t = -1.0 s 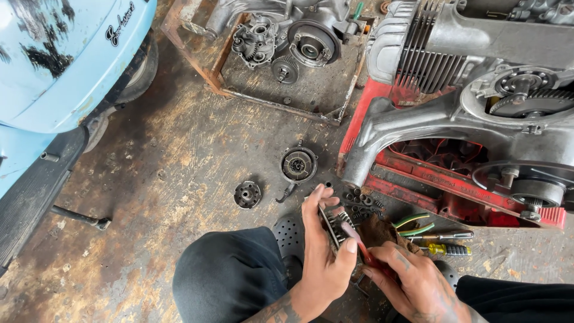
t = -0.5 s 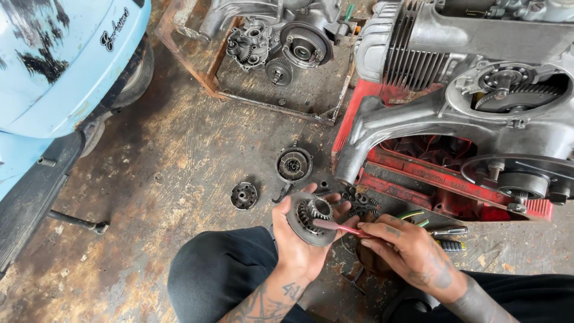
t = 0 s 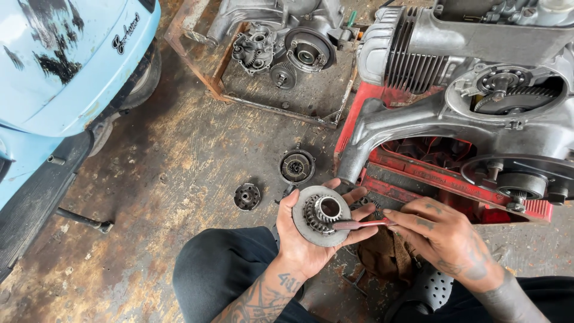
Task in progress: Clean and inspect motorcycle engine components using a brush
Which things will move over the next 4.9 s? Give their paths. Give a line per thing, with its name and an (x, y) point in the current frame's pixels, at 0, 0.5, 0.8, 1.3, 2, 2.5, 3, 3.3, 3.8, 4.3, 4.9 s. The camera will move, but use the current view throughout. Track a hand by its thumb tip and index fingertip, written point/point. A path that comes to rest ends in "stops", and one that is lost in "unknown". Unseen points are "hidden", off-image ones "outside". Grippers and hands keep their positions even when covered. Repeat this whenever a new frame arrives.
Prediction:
metal clutch gear with round plate: (321, 215) (344, 235) (357, 252) (361, 258) (354, 256) (350, 246) (347, 245) (351, 250) (346, 244) (344, 248) (320, 221)
red toothbrush: (370, 223) (379, 211) (371, 232) (375, 245) (389, 236) (383, 224) (387, 229) (376, 244) (389, 224) (378, 237) (385, 215)
left hand: (299, 190)/(336, 181) (332, 202)/(380, 203) (346, 206)/(392, 225) (359, 218)/(391, 242) (352, 222)/(391, 229) (346, 213)/(386, 220) (346, 217)/(379, 216) (353, 223)/(385, 226) (345, 216)/(379, 216) (347, 219)/(383, 220) (297, 194)/(347, 177)
right hand: (397, 232)/(387, 214) (405, 229)/(397, 208) (398, 239)/(387, 222) (391, 245)/(382, 227) (410, 239)/(399, 229) (403, 229)/(395, 219) (406, 235)/(396, 217) (395, 246)/(384, 229) (412, 226)/(402, 209) (399, 239)/(390, 222) (407, 214)/(403, 196)

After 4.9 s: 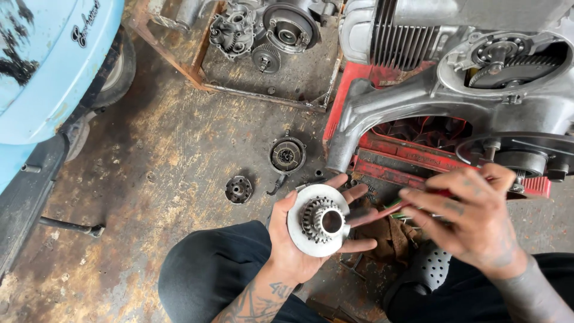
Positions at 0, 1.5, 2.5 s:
metal clutch gear with round plate: (318, 220) (312, 209) (292, 179)
red toothbrush: (386, 213) (374, 218) (369, 160)
left hand: (294, 192)/(346, 174) (288, 189)/(323, 169) (250, 162)/(288, 141)
right hand: (408, 210)/(403, 192) (395, 235)/(392, 225) (390, 168)/(388, 150)

